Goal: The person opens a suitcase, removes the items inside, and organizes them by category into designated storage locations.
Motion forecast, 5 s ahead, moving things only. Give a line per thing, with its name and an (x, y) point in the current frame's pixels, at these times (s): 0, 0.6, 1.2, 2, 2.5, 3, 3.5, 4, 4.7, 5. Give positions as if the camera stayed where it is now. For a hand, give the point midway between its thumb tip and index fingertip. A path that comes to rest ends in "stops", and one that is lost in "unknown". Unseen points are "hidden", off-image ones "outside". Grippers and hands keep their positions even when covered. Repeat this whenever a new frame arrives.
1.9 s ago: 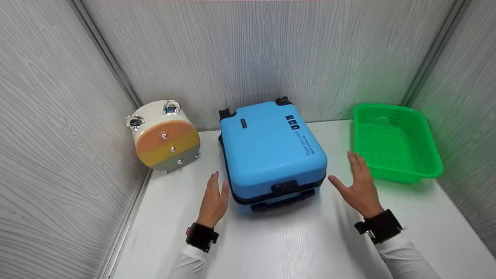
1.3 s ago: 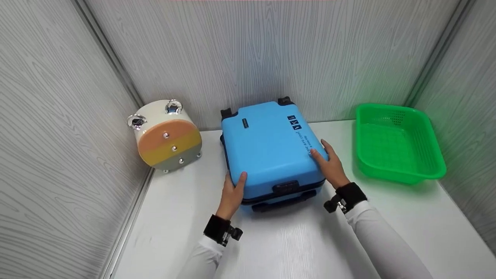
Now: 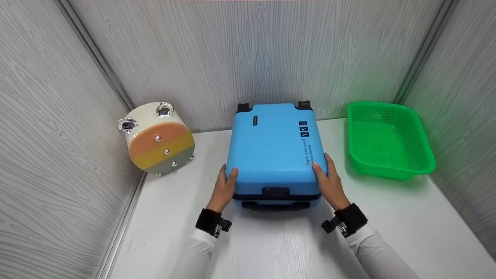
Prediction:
left hand: (227, 161) (261, 195) (270, 208) (273, 206) (273, 207) (278, 208) (289, 208) (288, 206) (255, 208) (241, 209)
right hand: (319, 154) (329, 168) (322, 177) (323, 193) (296, 204) (293, 193) (285, 171) stops

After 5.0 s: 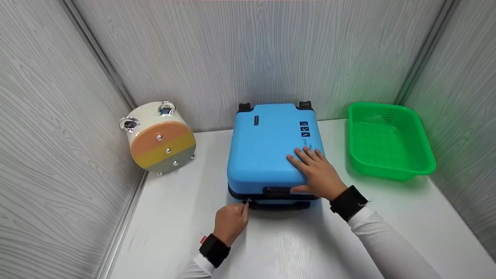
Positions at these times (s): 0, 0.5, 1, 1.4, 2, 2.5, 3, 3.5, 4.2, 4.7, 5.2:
blue hard-shell suitcase: (277, 154) (277, 154) (277, 154) (277, 154) (278, 154) (278, 155) (280, 156) (281, 162) (284, 162) stops
left hand: (241, 208) (223, 199) (222, 175) (223, 170) (223, 172) (223, 174) (225, 174) (221, 175) (217, 174) stops

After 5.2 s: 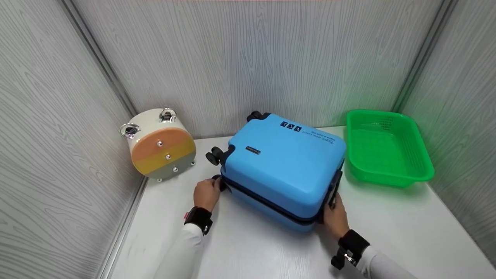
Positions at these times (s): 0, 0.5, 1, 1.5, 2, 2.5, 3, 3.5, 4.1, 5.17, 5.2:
blue hard-shell suitcase: (284, 169) (282, 168) (283, 169) (282, 169) (283, 169) (283, 167) (279, 167) (279, 167) (278, 167) (273, 162) (274, 162)
left hand: (216, 179) (215, 185) (212, 180) (212, 162) (217, 173) (227, 189) (243, 201) (213, 145) (212, 148) (227, 185) (228, 186)
right hand: (329, 192) (332, 179) (332, 175) (341, 168) (329, 180) (334, 159) (336, 148) (301, 172) (259, 191) (305, 172) (306, 171)

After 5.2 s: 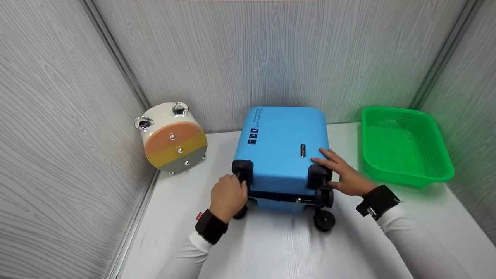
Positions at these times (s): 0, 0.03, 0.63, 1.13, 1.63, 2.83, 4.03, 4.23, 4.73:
left hand: (236, 179) (237, 180) (278, 193) (297, 204) (295, 203) (245, 202) (231, 175) (230, 165) (242, 150)
right hand: (316, 168) (317, 167) (309, 153) (306, 162) (311, 157) (316, 156) stops

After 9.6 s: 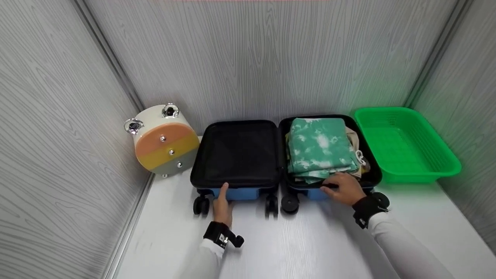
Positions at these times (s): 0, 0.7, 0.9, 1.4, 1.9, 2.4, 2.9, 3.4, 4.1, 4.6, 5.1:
green plastic basket: (405, 146) (405, 146) (405, 146) (409, 154) (416, 165) (417, 165) (416, 162) (405, 146) (339, 155) (308, 183) (300, 220)
left hand: (218, 182) (256, 179) (259, 171) (260, 175) (260, 174) (260, 175) (260, 174) (260, 174) (253, 157) (249, 161) (237, 197)
right hand: (318, 183) (360, 153) (371, 153) (379, 166) (381, 171) (381, 172) (386, 170) (384, 161) (353, 188) (335, 220) (333, 256)

